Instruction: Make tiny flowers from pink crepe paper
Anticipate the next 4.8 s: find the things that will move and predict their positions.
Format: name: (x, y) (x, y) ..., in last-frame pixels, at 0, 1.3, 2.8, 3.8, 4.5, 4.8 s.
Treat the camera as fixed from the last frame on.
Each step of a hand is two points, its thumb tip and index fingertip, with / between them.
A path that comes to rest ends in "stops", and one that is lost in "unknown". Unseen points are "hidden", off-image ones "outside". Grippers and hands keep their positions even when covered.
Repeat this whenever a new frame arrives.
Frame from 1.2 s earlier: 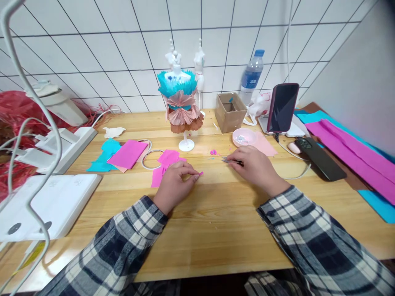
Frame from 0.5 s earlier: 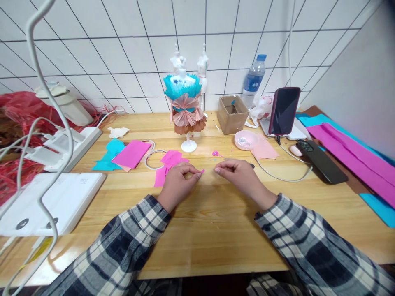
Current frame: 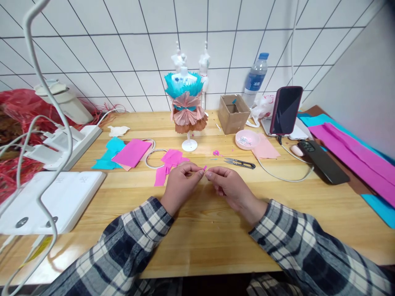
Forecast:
small pink crepe paper piece: (205, 169) (205, 169) hidden (208, 173) (208, 185) (211, 177)
left hand: (203, 171)/(203, 174) (203, 170)/(204, 172) (203, 186)/(201, 190) (205, 177)/(204, 179) (206, 183)/(208, 192) (210, 183)/(208, 180)
right hand: (205, 172)/(207, 175) (207, 174)/(207, 174) (214, 187)/(214, 192) (208, 176)/(210, 178) (208, 185)/(209, 183) (209, 180)/(212, 179)

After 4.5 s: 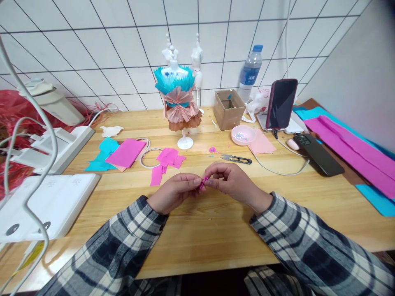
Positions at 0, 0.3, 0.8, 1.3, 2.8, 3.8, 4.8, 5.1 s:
small pink crepe paper piece: (203, 183) (207, 175) (207, 176) (205, 176) (199, 167) (201, 169) (203, 175) (203, 177)
left hand: (201, 181)/(203, 190) (206, 181)/(204, 177) (206, 180)/(207, 185) (204, 177)/(205, 183) (203, 175)/(201, 170) (204, 176)/(204, 172) (203, 179)/(203, 178) (204, 179)/(203, 179)
right hand: (203, 183)/(205, 181) (205, 178)/(208, 176) (205, 179)/(207, 177) (207, 180)/(203, 168) (207, 174)/(208, 175) (204, 173)/(205, 176) (202, 179)/(202, 173) (205, 176)/(205, 177)

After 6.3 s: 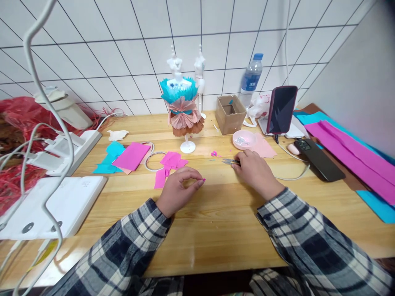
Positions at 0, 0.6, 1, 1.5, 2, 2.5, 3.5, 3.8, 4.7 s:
black thread snips: (235, 162) (206, 175) (206, 178) (206, 178) (205, 179) (221, 172) (230, 165) stops
left hand: (203, 181)/(203, 183) (199, 177)/(198, 178) (201, 178)/(200, 180) (202, 178)/(201, 182) (203, 179)/(201, 183) (200, 172)/(201, 174) (207, 177)/(205, 178) (210, 179)/(206, 179) (205, 176)/(202, 179)
right hand: (234, 164)/(238, 161) (209, 176)/(212, 183) (207, 179)/(211, 183) (206, 180)/(212, 183) (206, 179)/(213, 184) (217, 176)/(222, 175) (207, 178)/(207, 178) (208, 178)/(207, 178) (207, 181)/(210, 182)

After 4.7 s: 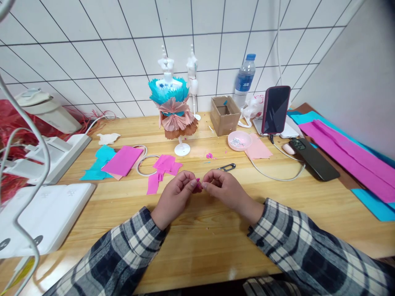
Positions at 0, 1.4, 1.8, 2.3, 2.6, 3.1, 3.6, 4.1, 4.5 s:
left hand: (199, 181)/(196, 184) (196, 182)/(198, 172) (201, 182)/(199, 184) (202, 190)/(203, 193) (203, 187)/(202, 190) (204, 189)/(202, 192) (204, 190)/(201, 193) (206, 188)/(203, 185) (205, 189)/(200, 191)

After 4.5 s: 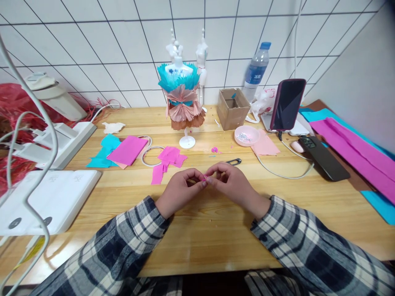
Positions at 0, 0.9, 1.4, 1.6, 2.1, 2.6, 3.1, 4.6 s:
small pink crepe paper piece: (206, 178) (202, 176) (205, 176) (204, 177) (204, 179) (206, 178) (207, 178) (199, 168)
black thread snips: (231, 162) (231, 162) (231, 162) (231, 162) (231, 162) (231, 162) (231, 162) (206, 173)
left hand: (210, 182)/(205, 184) (207, 181)/(202, 185) (210, 181)/(206, 182) (210, 182)/(206, 184) (209, 184)/(207, 185) (208, 178)/(205, 181) (208, 178)/(206, 181) (200, 168)/(198, 171)

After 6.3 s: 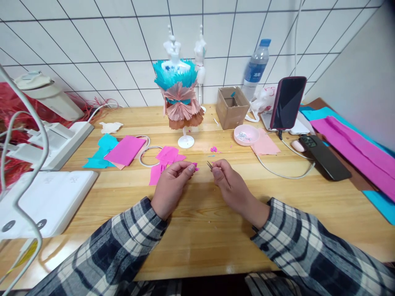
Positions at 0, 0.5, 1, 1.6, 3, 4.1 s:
small pink crepe paper piece: (195, 166) (198, 168) (199, 169) (201, 172) (206, 180) (206, 174)
black thread snips: (211, 167) (203, 174) (204, 175) (214, 177) hidden hidden
left hand: (197, 167)/(195, 169) (200, 168)/(198, 170) (201, 168)/(199, 171) (202, 171)/(202, 174) (208, 179)/(205, 171) (206, 176)/(202, 178)
right hand: (212, 170)/(213, 176) (205, 178)/(205, 184) (204, 178)/(206, 185) (216, 173)/(213, 169) (208, 179)/(206, 180) (206, 179)/(207, 182)

